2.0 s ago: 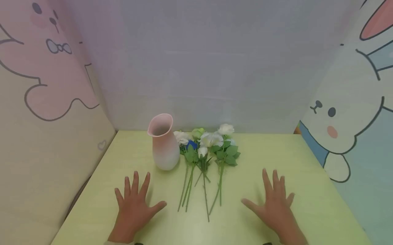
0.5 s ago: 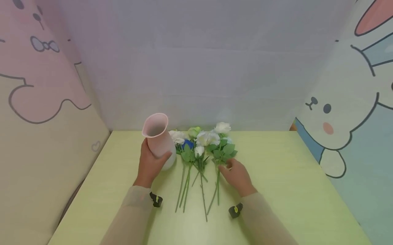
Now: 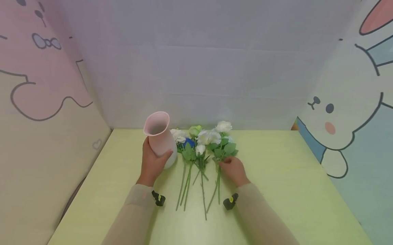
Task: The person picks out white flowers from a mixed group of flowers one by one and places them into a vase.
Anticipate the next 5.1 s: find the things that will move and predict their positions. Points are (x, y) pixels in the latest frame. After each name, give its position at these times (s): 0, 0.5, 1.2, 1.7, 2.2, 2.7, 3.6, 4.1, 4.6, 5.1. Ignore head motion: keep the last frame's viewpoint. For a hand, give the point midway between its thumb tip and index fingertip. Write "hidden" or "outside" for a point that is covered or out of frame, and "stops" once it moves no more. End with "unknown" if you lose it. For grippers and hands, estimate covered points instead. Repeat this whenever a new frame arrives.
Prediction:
large open white rose: (222, 153) (222, 153) (223, 152) (224, 150) (225, 141) (227, 130) (224, 110) (223, 99) (218, 96) (210, 97)
right hand: (221, 163) (220, 162) (221, 160) (223, 157) (223, 149) (220, 142) (210, 118) (206, 107) (201, 102) (193, 106)

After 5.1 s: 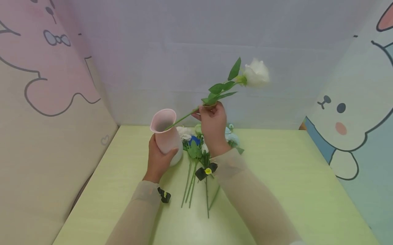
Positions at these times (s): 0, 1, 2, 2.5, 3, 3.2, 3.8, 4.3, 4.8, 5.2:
large open white rose: (217, 95) (200, 93) (187, 98) (172, 102) (169, 117) stops
right hand: (200, 104) (187, 105) (177, 114) (172, 118) (172, 121) (175, 122) (198, 128) (206, 146) (209, 162) (209, 168)

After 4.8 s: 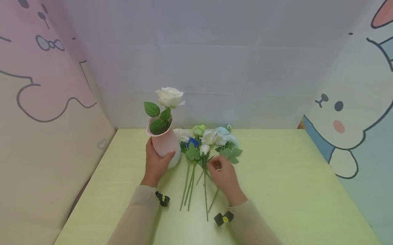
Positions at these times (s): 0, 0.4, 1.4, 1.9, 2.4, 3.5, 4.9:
right hand: (207, 164) (207, 170) (202, 177) (204, 178) (204, 177) (206, 174) (199, 175)

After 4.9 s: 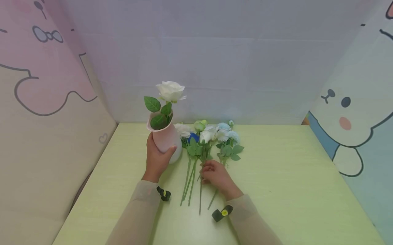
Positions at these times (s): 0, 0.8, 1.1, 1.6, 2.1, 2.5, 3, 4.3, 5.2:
small white rose with dark stem: (203, 163) (203, 163) (203, 163) (203, 163) (201, 153) (201, 144) (201, 127) (205, 99) (197, 100)
right hand: (200, 171) (199, 170) (200, 169) (200, 168) (200, 158) (199, 148) (197, 130) (199, 99) (188, 101)

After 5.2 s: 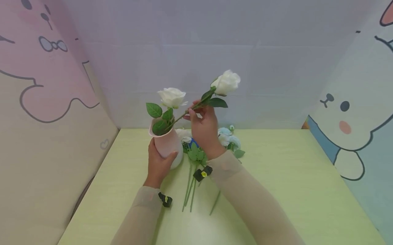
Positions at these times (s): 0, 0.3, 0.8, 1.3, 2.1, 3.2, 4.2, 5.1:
small white rose with dark stem: (198, 105) (192, 109) (185, 112) (180, 113) (177, 125) (173, 125) (168, 128) (162, 132)
right hand: (190, 106) (185, 110) (178, 113) (174, 116) (174, 132) (173, 119) (177, 121) (196, 135)

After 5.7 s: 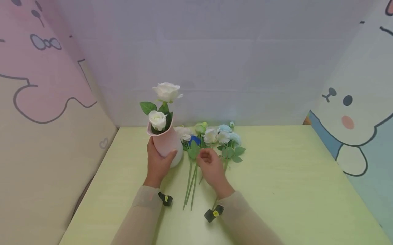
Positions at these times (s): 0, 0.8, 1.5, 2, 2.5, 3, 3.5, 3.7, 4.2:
blush-white flower spray with two blooms: (190, 158) (190, 158) (192, 156) (193, 156) (193, 154) (195, 149) (198, 144) (199, 140) (202, 135)
right hand: (197, 155) (188, 165) (191, 166) (192, 161) (191, 158) (192, 154) (195, 150) (196, 147) (198, 144)

